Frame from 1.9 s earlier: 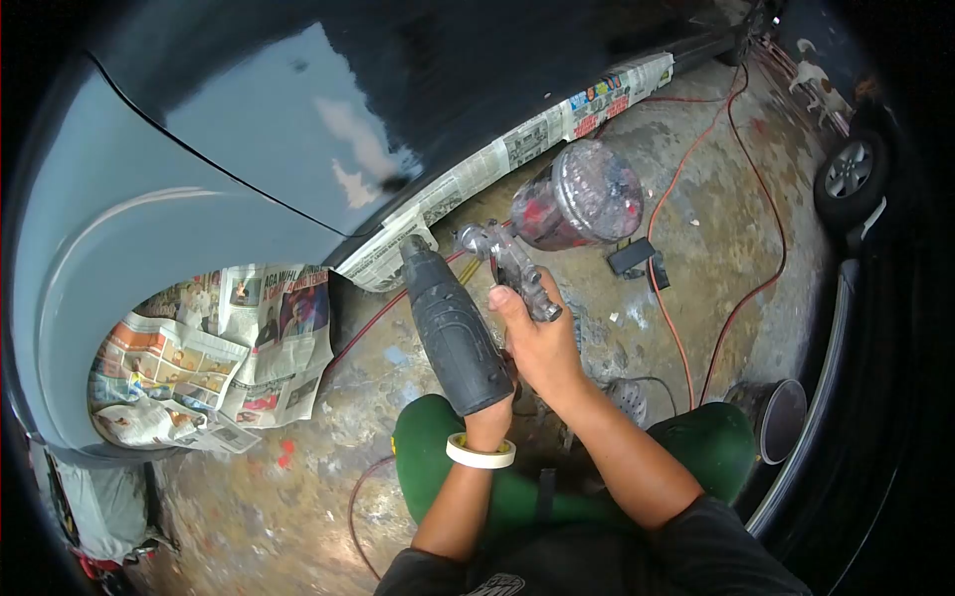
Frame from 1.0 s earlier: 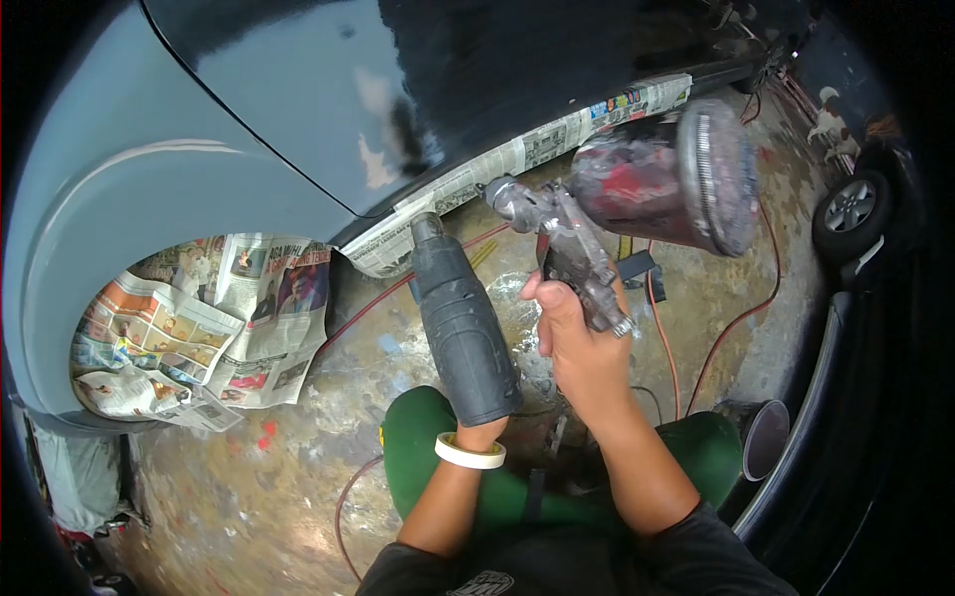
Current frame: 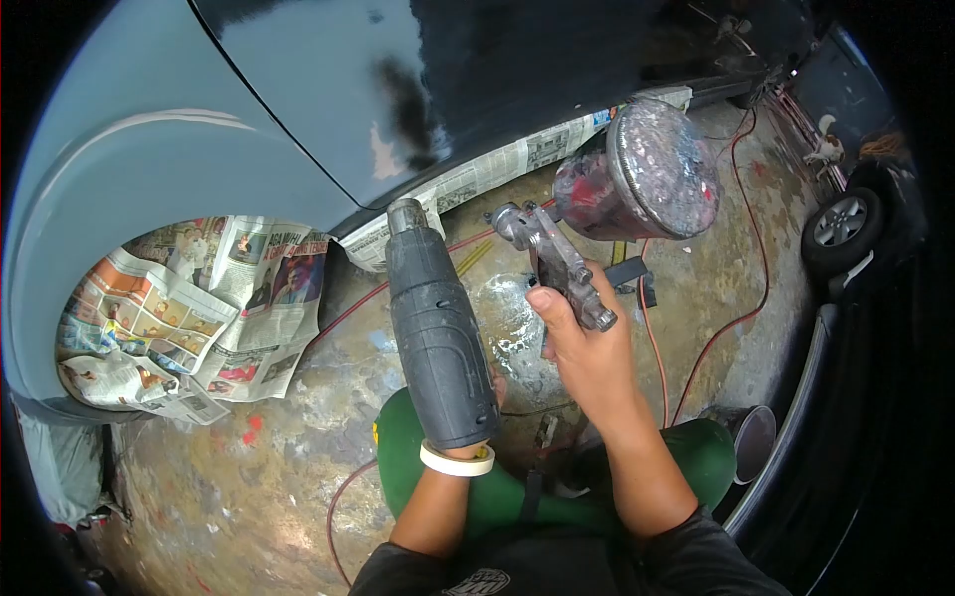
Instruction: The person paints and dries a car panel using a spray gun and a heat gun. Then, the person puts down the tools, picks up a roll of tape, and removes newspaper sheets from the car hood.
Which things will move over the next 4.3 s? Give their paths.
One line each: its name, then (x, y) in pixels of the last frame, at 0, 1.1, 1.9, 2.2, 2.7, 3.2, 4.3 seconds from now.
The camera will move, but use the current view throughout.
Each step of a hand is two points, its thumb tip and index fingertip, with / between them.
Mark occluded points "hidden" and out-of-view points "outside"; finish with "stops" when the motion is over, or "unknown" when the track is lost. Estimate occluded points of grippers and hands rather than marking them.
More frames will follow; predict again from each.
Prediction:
dark grey heat gun: (437, 328) (429, 327) (431, 323) (437, 323) (442, 320) (453, 317) (466, 317)
paint-stained spray gun with cup: (582, 223) (576, 234) (532, 237) (558, 234) (552, 232) (576, 225) (577, 226)
left hand: (491, 387)/(470, 347) (480, 379)/(463, 349) (480, 371)/(468, 346) (485, 370)/(478, 350) (487, 367)/(473, 342) (495, 366)/(480, 335) (507, 367)/(488, 326)
right hand: (532, 294)/(546, 279) (509, 307)/(529, 272) (493, 302)/(513, 283) (513, 291)/(530, 279) (508, 295)/(524, 276) (523, 281)/(540, 269) (526, 284)/(541, 275)

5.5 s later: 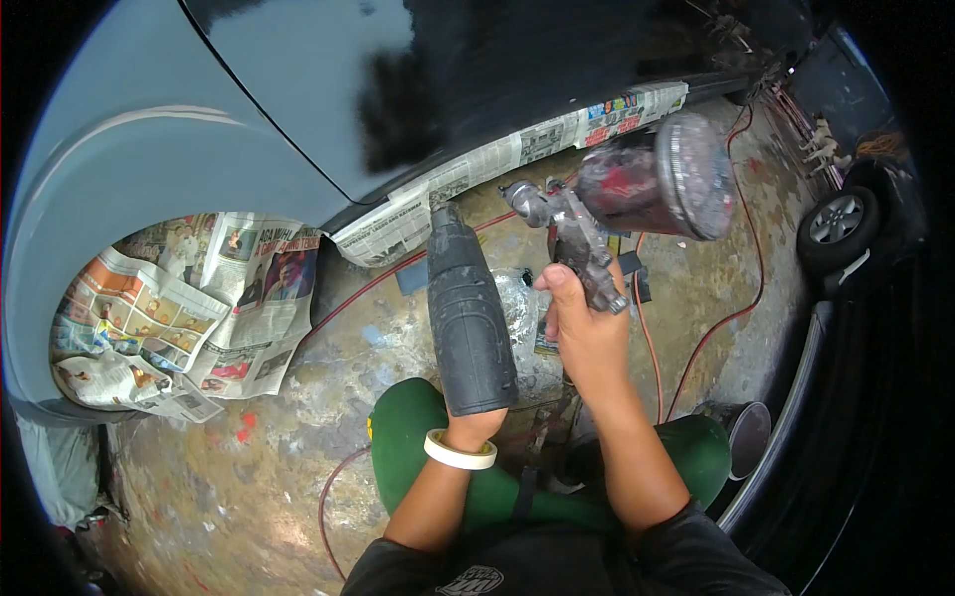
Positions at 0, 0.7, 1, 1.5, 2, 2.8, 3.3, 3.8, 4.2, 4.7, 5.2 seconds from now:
dark grey heat gun: (467, 314) (453, 318) (452, 318) (446, 319) (441, 321) (431, 329) (436, 330) (439, 328) stops
paint-stained spray gun with cup: (600, 216) (596, 224) (588, 223) (557, 232) (605, 246) (603, 238) (622, 237) (603, 228) (638, 234) (583, 226) (585, 223)
left hand: (509, 366)/(486, 323) (496, 368)/(477, 334) (494, 367)/(476, 332) (491, 370)/(471, 332) (493, 366)/(465, 328) (481, 375)/(465, 349) (462, 369)/(463, 348) (474, 369)/(470, 347) (470, 367)/(470, 349) (475, 369)/(476, 351) (479, 371)/(478, 355)
right hand: (546, 266)/(557, 258) (536, 288)/(551, 265) (525, 291)/(544, 268) (507, 298)/(527, 279) (523, 314)/(543, 270) (525, 305)/(547, 263) (540, 305)/(559, 257) (539, 289)/(557, 255) (559, 301)/(577, 249) (534, 280)/(548, 265) (539, 270)/(550, 265)

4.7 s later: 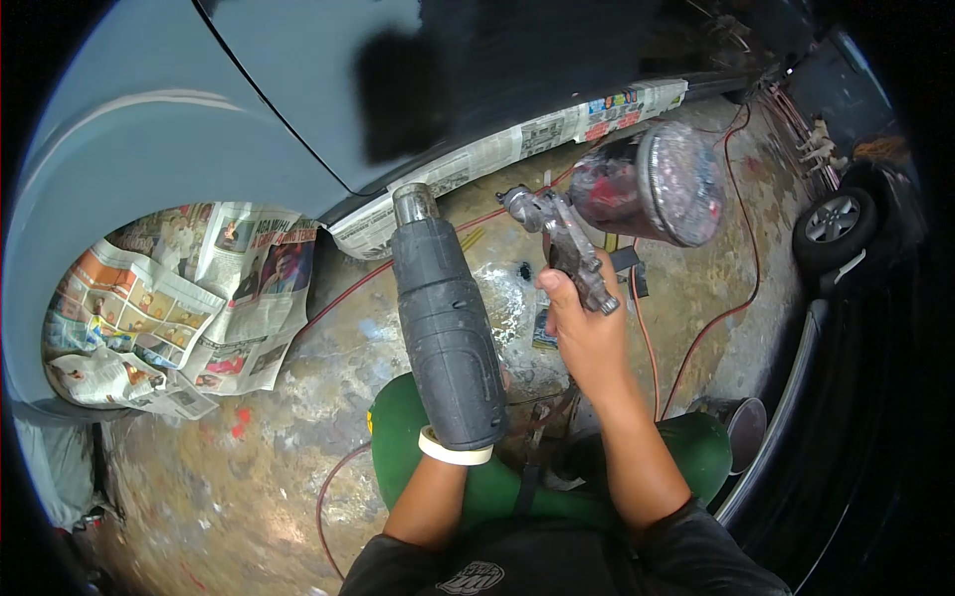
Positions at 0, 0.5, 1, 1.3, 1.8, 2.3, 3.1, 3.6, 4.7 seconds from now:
dark grey heat gun: (446, 322) (445, 321) (447, 321) (445, 320) (418, 320) (413, 320) (425, 319) (429, 317) (451, 322)
paint-stained spray gun with cup: (592, 219) (593, 216) (672, 230) (595, 219) (575, 218) (539, 231) (568, 226) (608, 231) (623, 252)
left hand: (477, 363)/(477, 345) (482, 365)/(480, 349) (474, 362)/(474, 341) (479, 367)/(476, 340) (482, 366)/(460, 337) (481, 364)/(454, 334) (487, 365)/(470, 339) (483, 368)/(466, 338) (498, 373)/(485, 342)
right hand: (543, 273)/(555, 258) (548, 263)/(557, 258) (599, 284)/(606, 243) (548, 267)/(559, 259) (529, 268)/(545, 262) (502, 292)/(515, 278) (523, 283)/(536, 270) (551, 290)/(560, 259) (591, 276)/(588, 277)

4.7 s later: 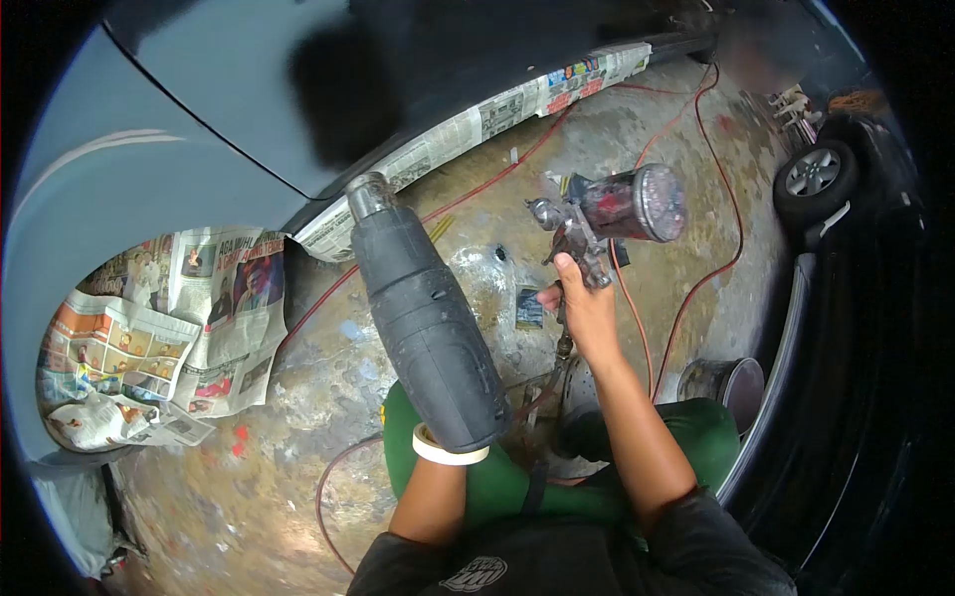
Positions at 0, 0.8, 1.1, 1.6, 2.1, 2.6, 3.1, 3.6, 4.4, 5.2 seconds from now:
dark grey heat gun: (424, 317) (375, 296) (441, 290) hidden hidden hidden (515, 376) (491, 225) (459, 229) (457, 246)
paint-stained spray gun with cup: (592, 226) (631, 168) (580, 217) (571, 202) (568, 211) (560, 219) (563, 216) (560, 215) (566, 207) (566, 207)
left hand: (478, 363)/(461, 334) (451, 354)/(413, 318) (491, 351)/(468, 303) unknown
right hand: (560, 255)/(559, 256) (602, 187)/(597, 193) (557, 233)/(557, 237) (552, 221)/(552, 220) (564, 216)/(554, 222) (554, 230)/(546, 234) (547, 226)/(548, 231) (549, 229)/(546, 233) (496, 284)/(491, 284) (491, 273)/(482, 269)

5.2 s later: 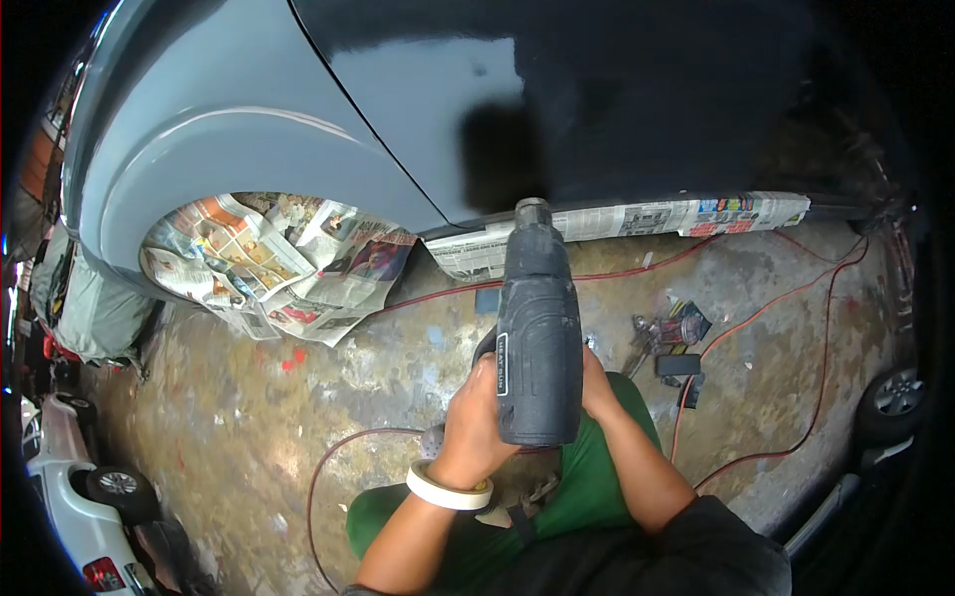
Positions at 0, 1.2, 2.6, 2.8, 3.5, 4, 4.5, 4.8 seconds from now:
dark grey heat gun: (537, 328) (509, 317) (546, 324) (545, 317) (551, 330) (569, 320) stops
left hand: (536, 404)/(513, 365) (531, 398)/(507, 360) (530, 447)/(523, 414) (531, 443)/(520, 412) (537, 450)/(522, 426) (527, 444)/(516, 430) (522, 449)/(521, 445) (527, 445)/(521, 441)
right hand: (559, 359)/(556, 352) (549, 372)/(547, 361) (534, 383)/(547, 351) (532, 387)/(545, 358) (537, 396)/(554, 361) (545, 383)/(564, 347) (550, 376)/(568, 343) (543, 383)/(563, 348)

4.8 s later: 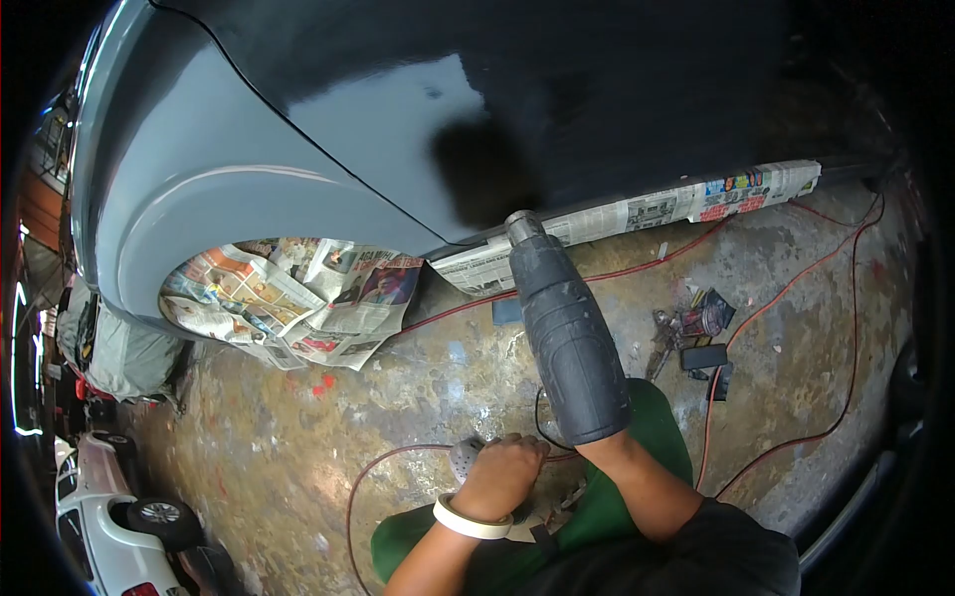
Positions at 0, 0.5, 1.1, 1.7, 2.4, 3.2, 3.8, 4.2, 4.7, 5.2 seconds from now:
dark grey heat gun: (570, 334) (562, 337) (536, 344) (553, 327) (567, 332) (534, 356) (454, 367) (472, 377) (452, 359) (440, 378)
paint-stained spray gun with cup: (682, 323) (682, 323) (682, 323) (682, 323) (682, 323) (682, 323) (678, 327) (682, 294) (597, 314) (574, 268)
left hand: (538, 461)/(533, 456) (527, 463)/(531, 456) (523, 462)/(525, 453) (535, 463)/(532, 448) (540, 464)/(531, 449) (580, 430)/(563, 392) (509, 452)/(492, 397) (508, 443)/(493, 391) (492, 427)/(484, 403) (478, 445)/(472, 434)
right hand: (548, 399)/(564, 362) (542, 409)/(556, 368) (533, 412)/(550, 374) (547, 392)/(563, 359) (549, 401)/(565, 362) (538, 433)/(558, 377) (656, 346)/(657, 346) (638, 319)/(641, 310) (547, 355)/(565, 328) (511, 355)/(550, 325)

